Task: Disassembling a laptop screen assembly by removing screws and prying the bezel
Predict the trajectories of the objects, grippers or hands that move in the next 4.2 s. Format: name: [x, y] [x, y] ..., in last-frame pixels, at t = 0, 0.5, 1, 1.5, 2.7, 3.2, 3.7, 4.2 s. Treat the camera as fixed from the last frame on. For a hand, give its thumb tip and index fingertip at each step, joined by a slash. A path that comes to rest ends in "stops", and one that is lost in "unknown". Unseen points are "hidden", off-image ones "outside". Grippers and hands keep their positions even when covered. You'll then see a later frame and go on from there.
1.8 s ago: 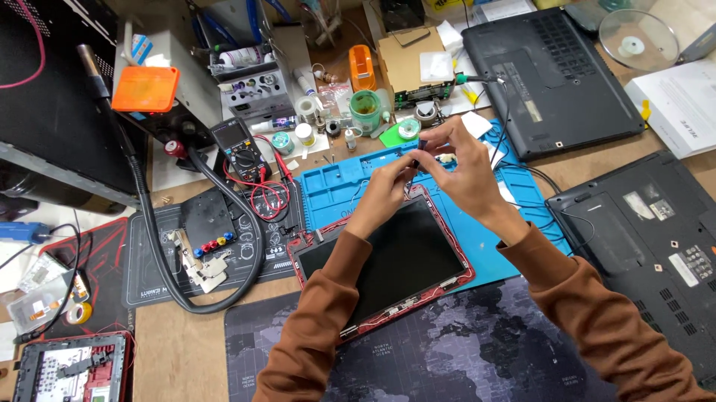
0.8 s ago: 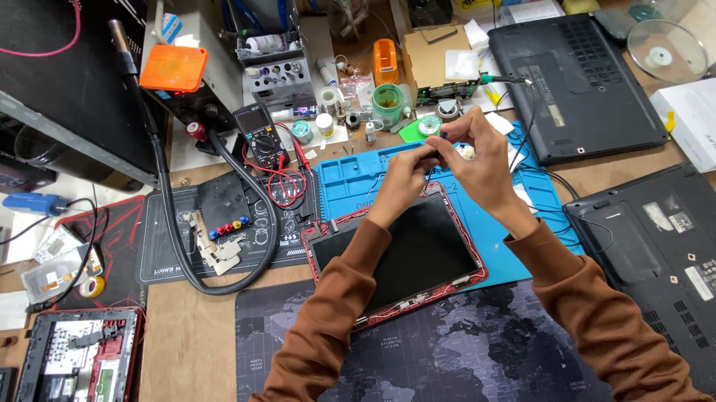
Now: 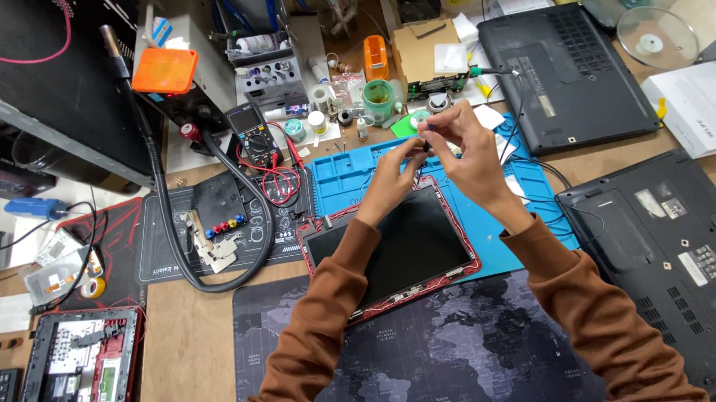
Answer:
dark blue precision screwdriver: [426, 145] [427, 147] [421, 153] [421, 153] [425, 151] [434, 147] [437, 147] [448, 138]
left hand: [430, 156]/[432, 151] [431, 157]/[432, 152] [432, 160]/[427, 149] [436, 164]/[421, 160] [433, 164]/[422, 159] [417, 192]/[414, 182] [413, 190]/[413, 179] [410, 178]/[410, 172]
right hand: [425, 135]/[431, 124] [425, 137]/[433, 126] [422, 141]/[430, 130] [420, 146]/[431, 134] [420, 145]/[433, 132] [432, 146]/[448, 124] [441, 141]/[460, 117] [454, 132]/[481, 110]

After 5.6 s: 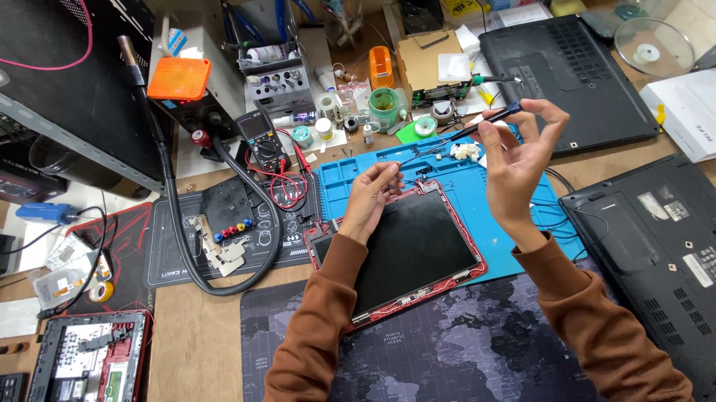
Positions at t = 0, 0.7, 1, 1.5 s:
dark blue precision screwdriver: [470, 130] [475, 132] [478, 132] [494, 130]
left hand: [396, 167]/[399, 164] [389, 162]/[387, 159] [384, 165]/[384, 165] [380, 162]/[380, 164]

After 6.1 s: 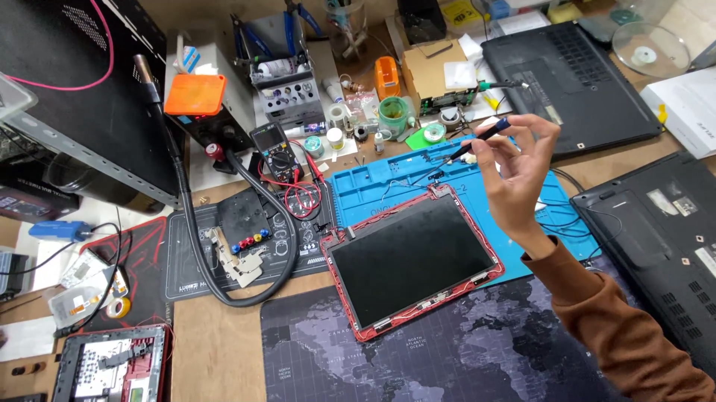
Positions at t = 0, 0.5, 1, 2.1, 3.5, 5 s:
red-framed laptop screen assembly: [411, 261] [411, 261] [411, 261] [410, 261] [407, 218] [422, 270]
dark blue precision screwdriver: [475, 141] [478, 135] [486, 144] [476, 206] [464, 163] [468, 212]
right hand: [478, 138]/[515, 117] [475, 135]/[509, 109] [483, 145]/[513, 123] [459, 215]/[469, 214] [449, 175]/[464, 174] [467, 223]/[474, 221]

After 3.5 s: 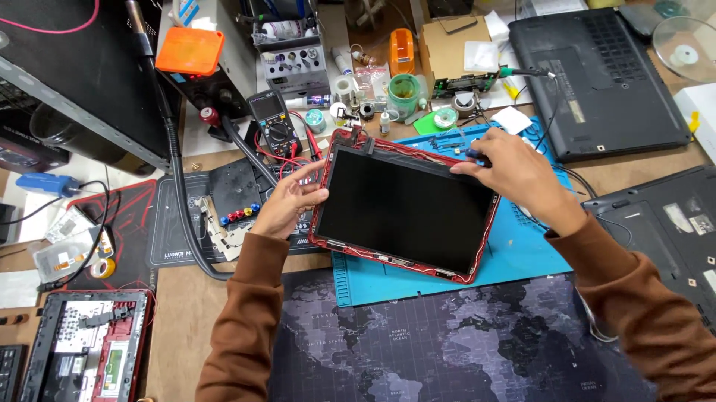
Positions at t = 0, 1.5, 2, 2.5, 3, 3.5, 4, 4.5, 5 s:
red-framed laptop screen assembly: [406, 208] [416, 262] stops
dark blue precision screwdriver: [474, 154] [471, 207] [368, 191] [322, 201] [319, 202] [311, 209] [313, 212] [314, 213] [315, 204]
left hand: [330, 193]/[327, 155] [356, 201]/[360, 186] [283, 212]/[299, 205] [321, 233]/[328, 226] [321, 234]/[327, 227] [323, 235]/[325, 228] [330, 229]/[324, 230] stops
right hand: [457, 166]/[472, 166] [469, 219]/[476, 217] [360, 197]/[339, 179] [320, 201]/[327, 178] [318, 201]/[324, 179] [311, 207]/[305, 188] [310, 211]/[305, 197] [307, 209]/[310, 199] [311, 202]/[313, 195]

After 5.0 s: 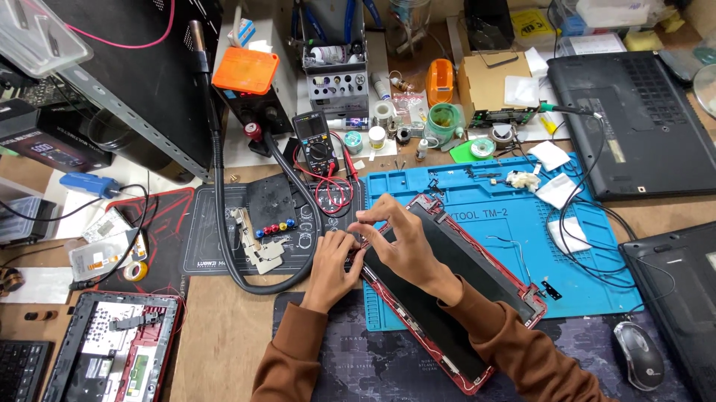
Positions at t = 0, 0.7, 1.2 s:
right hand: [356, 226]/[360, 220] [357, 228]/[353, 220] [346, 242]/[357, 225]

